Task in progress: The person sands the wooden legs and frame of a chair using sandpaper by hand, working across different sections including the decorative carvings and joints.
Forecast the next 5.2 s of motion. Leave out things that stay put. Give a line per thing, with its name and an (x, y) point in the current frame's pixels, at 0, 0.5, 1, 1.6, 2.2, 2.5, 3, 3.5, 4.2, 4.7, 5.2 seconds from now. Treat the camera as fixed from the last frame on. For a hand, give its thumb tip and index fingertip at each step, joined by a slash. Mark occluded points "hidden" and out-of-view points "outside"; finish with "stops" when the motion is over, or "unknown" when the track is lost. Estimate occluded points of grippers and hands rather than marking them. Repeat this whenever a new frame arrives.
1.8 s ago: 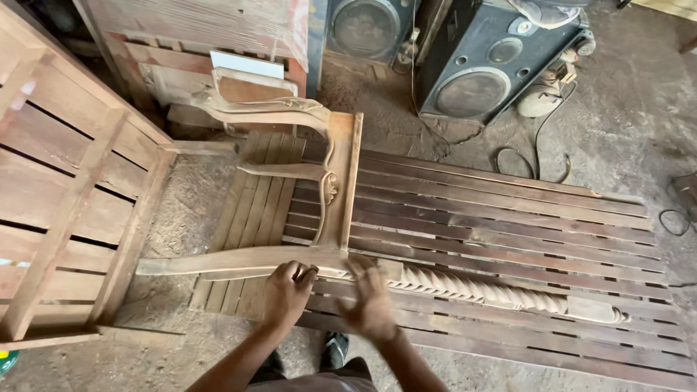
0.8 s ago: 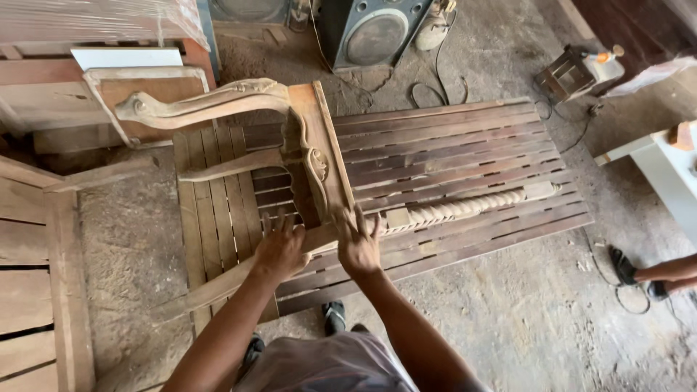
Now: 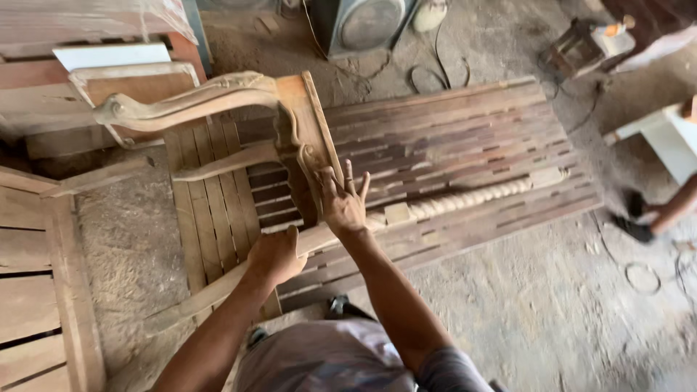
piece of sandpaper: (331, 181) (353, 206) (336, 193) (337, 181) (345, 192) (348, 226) (326, 200) (350, 223) (346, 196) (311, 158) (348, 201)
left hand: (304, 247)/(295, 231) (306, 248)/(291, 224) (300, 251)/(295, 231) (302, 252)/(295, 230) (303, 255)/(293, 230) (303, 247)/(294, 210) (305, 249)/(298, 229) (297, 241)/(296, 223) (302, 251)/(294, 224) stops
right hand: (340, 203)/(333, 167) (346, 223)/(339, 204) (340, 212)/(339, 185) (337, 209)/(333, 180) (343, 204)/(333, 180) (346, 231)/(336, 207) (336, 218)/(313, 190) (351, 237)/(334, 220) (346, 209)/(330, 182) (319, 173)/(302, 150) (347, 211)/(334, 185)

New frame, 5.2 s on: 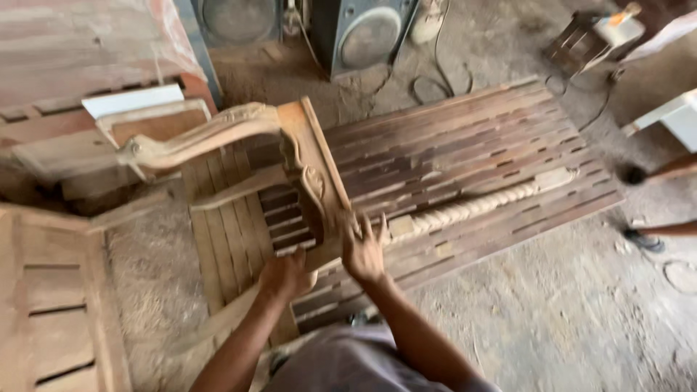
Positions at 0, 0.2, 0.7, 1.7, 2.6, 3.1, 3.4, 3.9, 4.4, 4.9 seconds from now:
piece of sandpaper: (353, 222) (337, 207) (349, 233) (312, 131) (303, 123) (313, 135) (314, 145) (299, 101) (311, 128) (350, 217)
left hand: (308, 279)/(299, 250) (311, 276)/(299, 249) (308, 277)/(299, 254) (315, 258)/(300, 243) (317, 262)/(300, 246) (318, 261)/(303, 241) (315, 258)/(299, 238) (316, 256)/(302, 244) (317, 261)/(301, 247) (354, 218)/(351, 213)
right hand: (352, 233)/(339, 208) (344, 230)/(331, 209) (342, 236)/(335, 219) (310, 141)/(300, 117) (302, 128)/(295, 112) (301, 116)/(284, 97) (307, 141)/(303, 119) (313, 122)/(302, 94) (299, 149)/(307, 113) (356, 239)/(349, 214)

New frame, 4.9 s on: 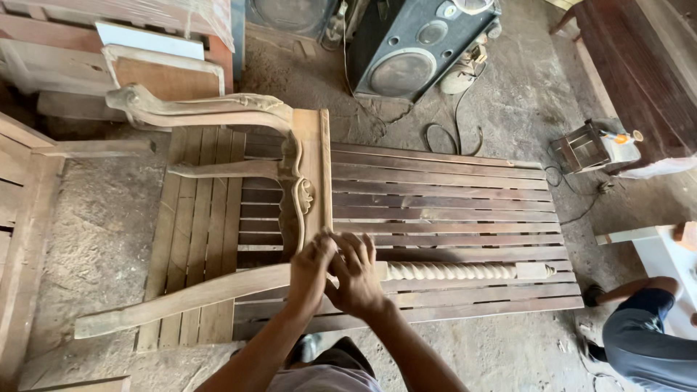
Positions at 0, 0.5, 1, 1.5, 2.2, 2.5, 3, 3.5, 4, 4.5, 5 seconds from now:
piece of sandpaper: (330, 242) (320, 176) (321, 129) (328, 129) (323, 126) (321, 171) (92, 346) (265, 370) (290, 355) (162, 328) (95, 311)
left hand: (334, 244)/(333, 237) (327, 172)/(323, 176) (325, 127)/(322, 127) (331, 127)/(326, 126) (326, 120)/(321, 119) (322, 179)/(322, 179) (100, 337)/(102, 335) (258, 363)/(255, 358) (299, 350)/(296, 339) (178, 344)/(188, 326) (119, 330)/(133, 311)
right hand: (328, 267)/(330, 241) (380, 249)/(386, 254) (382, 233)/(388, 245) (384, 241)/(389, 251) (383, 230)/(388, 238) (384, 225)/(387, 235) (383, 227)/(385, 237) (331, 286)/(332, 279) (307, 339)/(313, 334) (258, 264)/(272, 250) (243, 257)/(257, 254)

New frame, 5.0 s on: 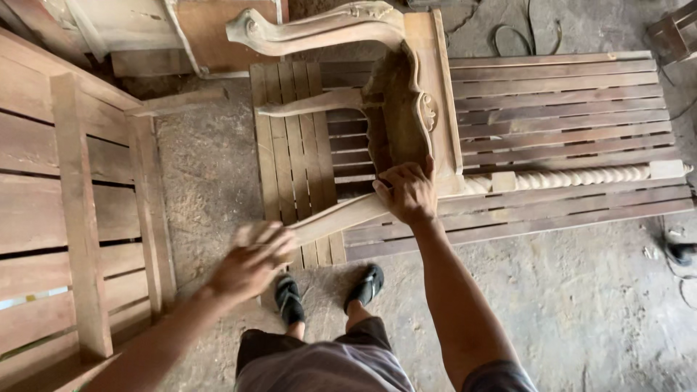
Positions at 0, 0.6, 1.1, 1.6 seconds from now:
piece of sandpaper: (261, 236) (313, 212) (278, 214) (266, 225)
left hand: (282, 251)/(293, 234) (336, 233)/(341, 218) (292, 229)/(295, 216) (273, 222)/(275, 214)
right hand: (376, 180)/(384, 177) (376, 178)/(383, 175) (373, 170)/(378, 177) (381, 186)/(404, 205)

